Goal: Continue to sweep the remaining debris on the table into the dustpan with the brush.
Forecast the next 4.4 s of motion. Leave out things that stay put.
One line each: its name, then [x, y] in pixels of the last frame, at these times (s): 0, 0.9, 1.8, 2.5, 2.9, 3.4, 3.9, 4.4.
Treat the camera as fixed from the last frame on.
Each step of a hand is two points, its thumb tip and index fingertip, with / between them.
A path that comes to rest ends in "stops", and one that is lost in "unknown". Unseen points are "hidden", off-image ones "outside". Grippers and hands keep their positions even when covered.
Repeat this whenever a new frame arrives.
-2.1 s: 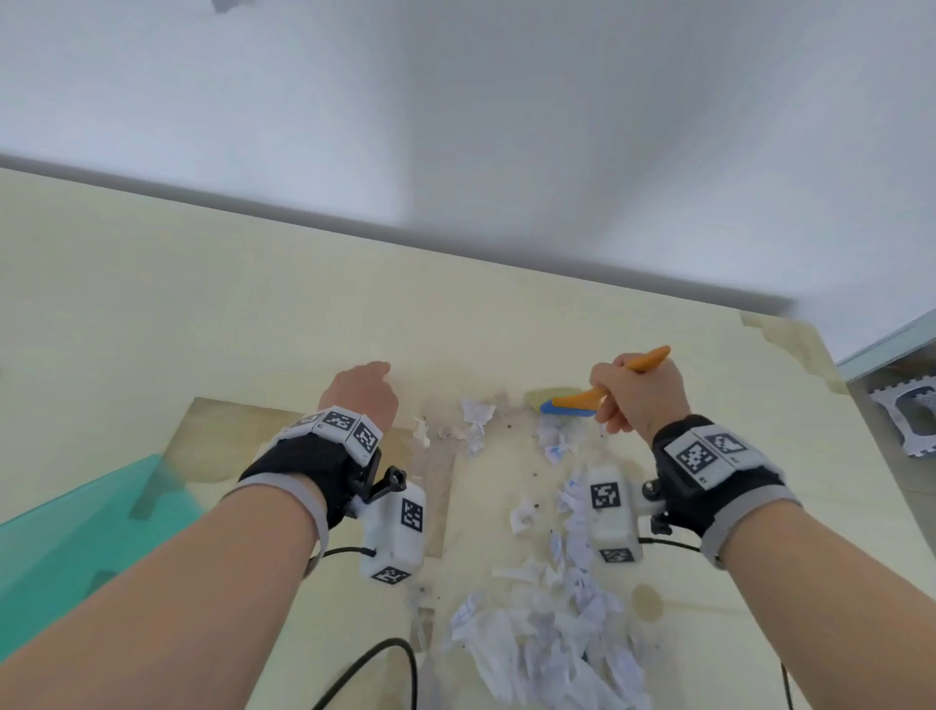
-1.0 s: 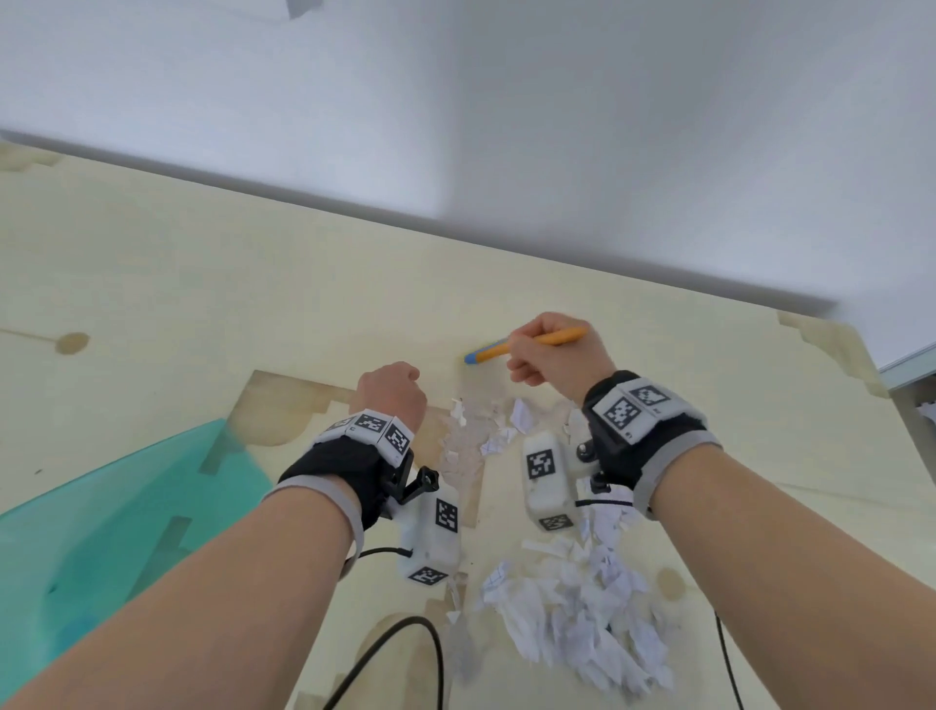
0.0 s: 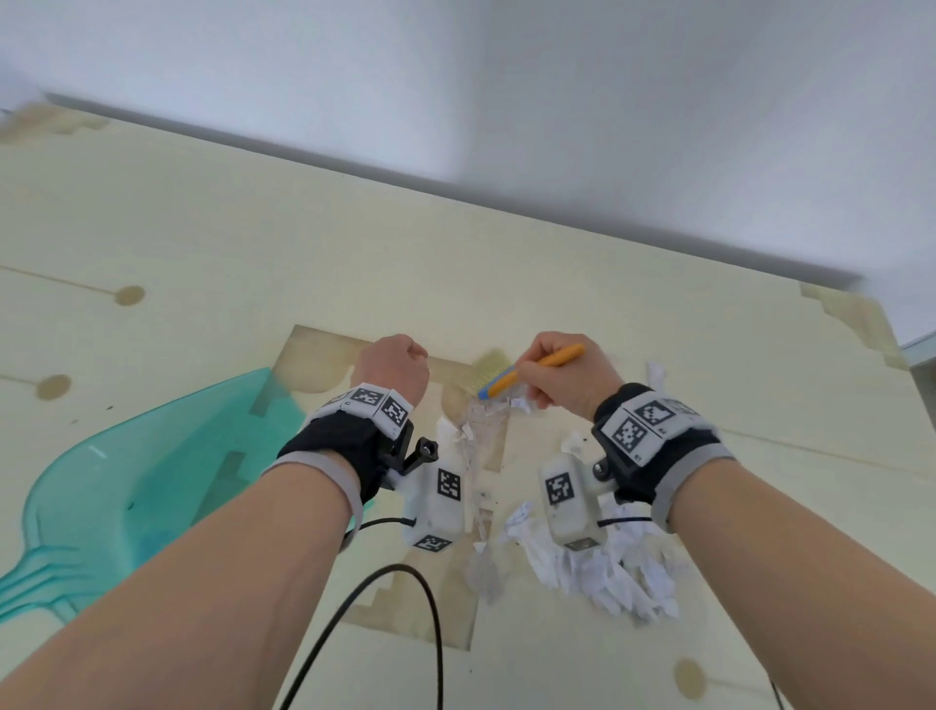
orange-handled brush: [519, 373] [584, 391] [417, 480] [664, 509] [732, 392] [657, 375] [614, 347] [576, 345]
translucent green dustpan: [154, 483] [154, 483] [154, 483] [371, 398] [456, 332] [445, 313] [421, 332] [383, 364]
pile of white paper scraps: [597, 545] [602, 541] [595, 522] [595, 522] [595, 522] [599, 511] [582, 522] [580, 535]
left hand: [408, 351]/[419, 354] [416, 380]/[420, 371] [71, 535]/[49, 500] [291, 465]/[280, 487] [418, 398]/[387, 420] [418, 372]/[387, 389] [360, 377]/[345, 394] [300, 401]/[292, 430]
right hand: [525, 370]/[526, 375] [588, 364]/[596, 384] [422, 455]/[417, 476] [681, 472]/[659, 531] [724, 371]/[720, 395] [663, 363]/[657, 398] [618, 340]/[616, 359] [577, 339]/[568, 351]

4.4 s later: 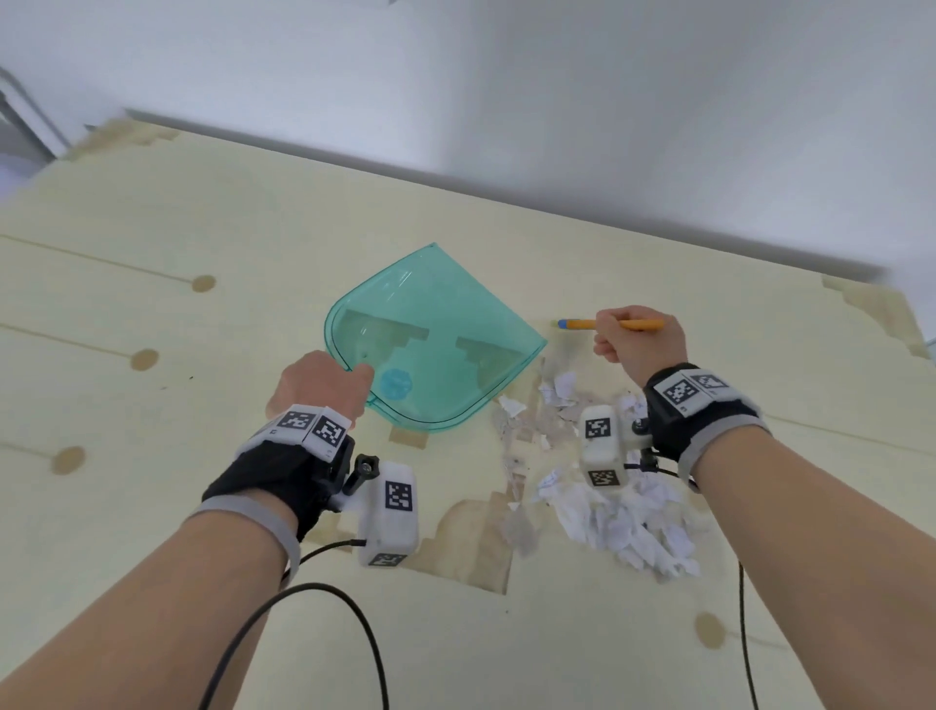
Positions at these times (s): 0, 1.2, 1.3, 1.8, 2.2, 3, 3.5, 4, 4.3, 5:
orange-handled brush: [603, 325] [582, 395] [567, 377] [559, 399] [588, 427] [561, 507] [578, 526] [608, 505] [584, 472] [739, 396]
translucent green dustpan: [427, 341] [371, 353] [369, 354] [378, 380] [374, 388] [365, 439] [363, 472] [373, 497] [386, 498] [438, 485]
pile of white paper scraps: [607, 490] [593, 488] [594, 493] [590, 502] [588, 508] [627, 496] stops
left hand: [359, 368]/[351, 395] [294, 388]/[288, 420] [291, 390]/[286, 423] [301, 416]/[295, 444] [295, 427]/[291, 455] [275, 464]/[261, 494] [250, 482]/[236, 509] [253, 485]/[243, 511] [273, 486]/[261, 509] [334, 444]/[332, 463]
right hand: [604, 319]/[595, 331] [585, 383]/[584, 393] [564, 369]/[563, 378] [560, 395]/[560, 403] [588, 417]/[586, 422] [572, 504]/[566, 514] [593, 518]/[583, 522] [627, 498]/[622, 520] [595, 474]/[585, 481] [737, 382]/[736, 412]

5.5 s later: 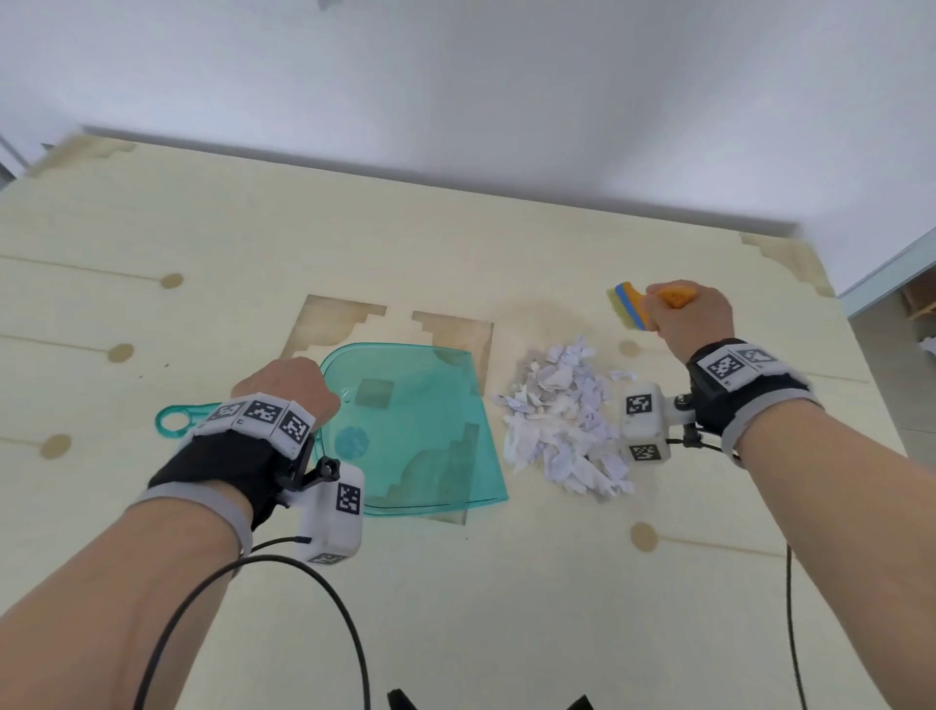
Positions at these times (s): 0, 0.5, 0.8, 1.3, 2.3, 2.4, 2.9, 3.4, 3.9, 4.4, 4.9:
orange-handled brush: [648, 303] [614, 318] [563, 346] [560, 362] [602, 384] [574, 399] [630, 367] [605, 358] [580, 327] [531, 342] [603, 369]
translucent green dustpan: [405, 427] [411, 429] [417, 434] [423, 442] [425, 454] [425, 455] [425, 455] [424, 447] [421, 446] [413, 450] [409, 462]
pile of white paper scraps: [563, 417] [563, 417] [559, 422] [552, 437] [541, 469] [535, 471] [519, 477] [508, 473] stops
left hand: [314, 401]/[308, 417] [318, 408]/[312, 411] [326, 416]/[318, 412] [340, 433]/[321, 432] [339, 447]/[324, 441] [342, 447]/[325, 443] [342, 452]/[324, 449] [336, 445]/[322, 441] [333, 444]/[319, 442] [327, 445]/[311, 443] [321, 450]/[301, 453]
right hand: [652, 298]/[646, 300] [615, 295]/[624, 328] [565, 339]/[577, 345] [560, 357]/[565, 367] [608, 357]/[617, 398] [577, 372]/[596, 414] [639, 345]/[636, 367] [612, 330]/[617, 370] [584, 305]/[586, 330] [535, 335]/[523, 334] [609, 365]/[605, 369]

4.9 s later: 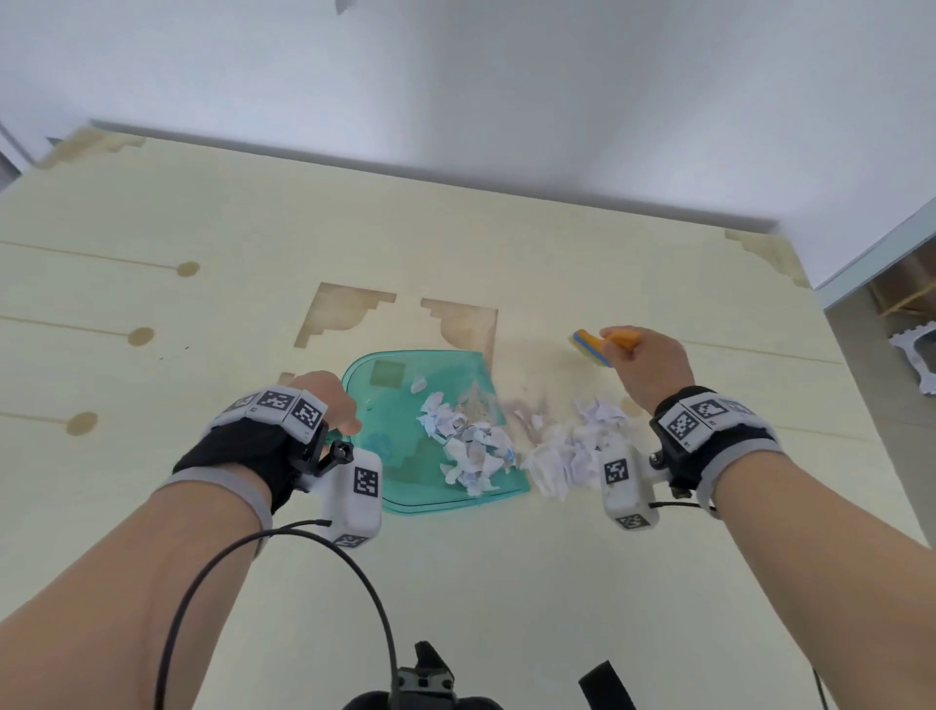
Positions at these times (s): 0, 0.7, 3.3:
orange-handled brush: [603, 345] [654, 377] [632, 426]
translucent green dustpan: [427, 430] [443, 441] hidden
pile of white paper scraps: [515, 445] [515, 445] [499, 458]
left hand: [344, 421]/[329, 420] [360, 431]/[348, 430] unknown
right hand: [609, 341]/[604, 346] [656, 364]/[663, 396] [629, 397]/[635, 415]

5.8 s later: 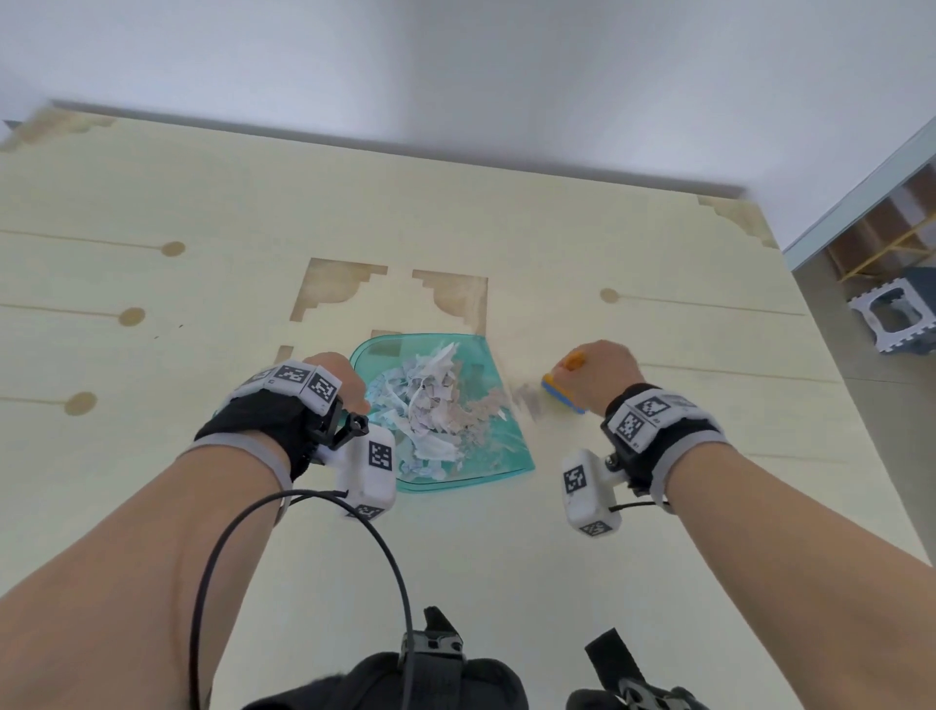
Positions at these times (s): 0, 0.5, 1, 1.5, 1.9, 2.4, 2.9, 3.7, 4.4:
orange-handled brush: [563, 381] [550, 364] [510, 326] [555, 340] [496, 314] [499, 338] [551, 324] [505, 390] [531, 392]
translucent green dustpan: hidden hidden [418, 413] [393, 407] [373, 411] [359, 427] [366, 446] [379, 455] [373, 457]
pile of white paper scraps: [434, 408] [421, 413] [420, 410] [394, 406] [375, 409] [361, 425] [369, 443] [380, 453] [373, 454]
right hand: [574, 370]/[585, 383] [555, 360]/[560, 384] [511, 325]/[502, 325] [554, 337]/[558, 343] [502, 313]/[495, 309] [500, 330]/[499, 339] [556, 322]/[555, 334] [496, 381]/[523, 403] [540, 385]/[549, 410]

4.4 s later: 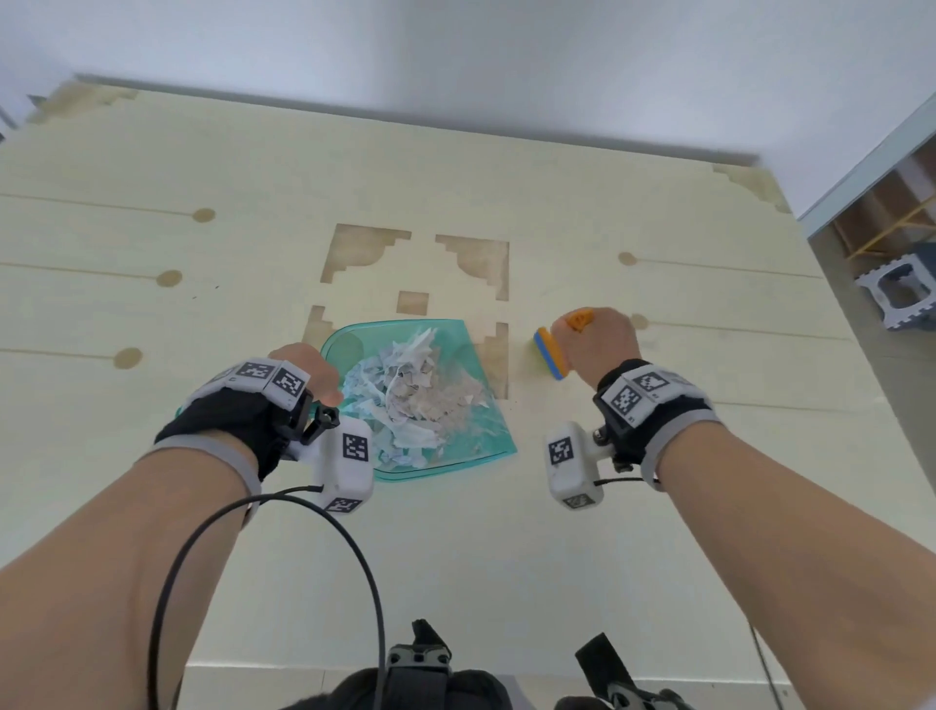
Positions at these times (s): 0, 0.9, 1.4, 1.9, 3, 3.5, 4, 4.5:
orange-handled brush: [560, 340] [652, 337] [589, 335] [544, 346] [567, 340] [544, 367] [514, 368] [484, 404]
translucent green dustpan: [412, 398] [421, 387] [421, 386] [411, 386] [393, 399] [372, 400] [336, 417] [322, 429]
pile of white paper scraps: [411, 398] [415, 390] [416, 388] [408, 389] [389, 399] [371, 400] [335, 416] [323, 430]
left hand: [328, 382]/[314, 388] [332, 384]/[323, 379] [332, 387]/[323, 379] [323, 386]/[310, 382] [298, 402]/[284, 403] [277, 406]/[260, 407] [238, 421]/[217, 423] [223, 430]/[198, 432]
right hand: [567, 334]/[578, 354] [651, 329]/[656, 355] [586, 328]/[594, 350] [548, 349]/[541, 355] [579, 331]/[584, 346] [539, 356]/[553, 370] [517, 350]/[517, 359] [490, 385]/[492, 397]

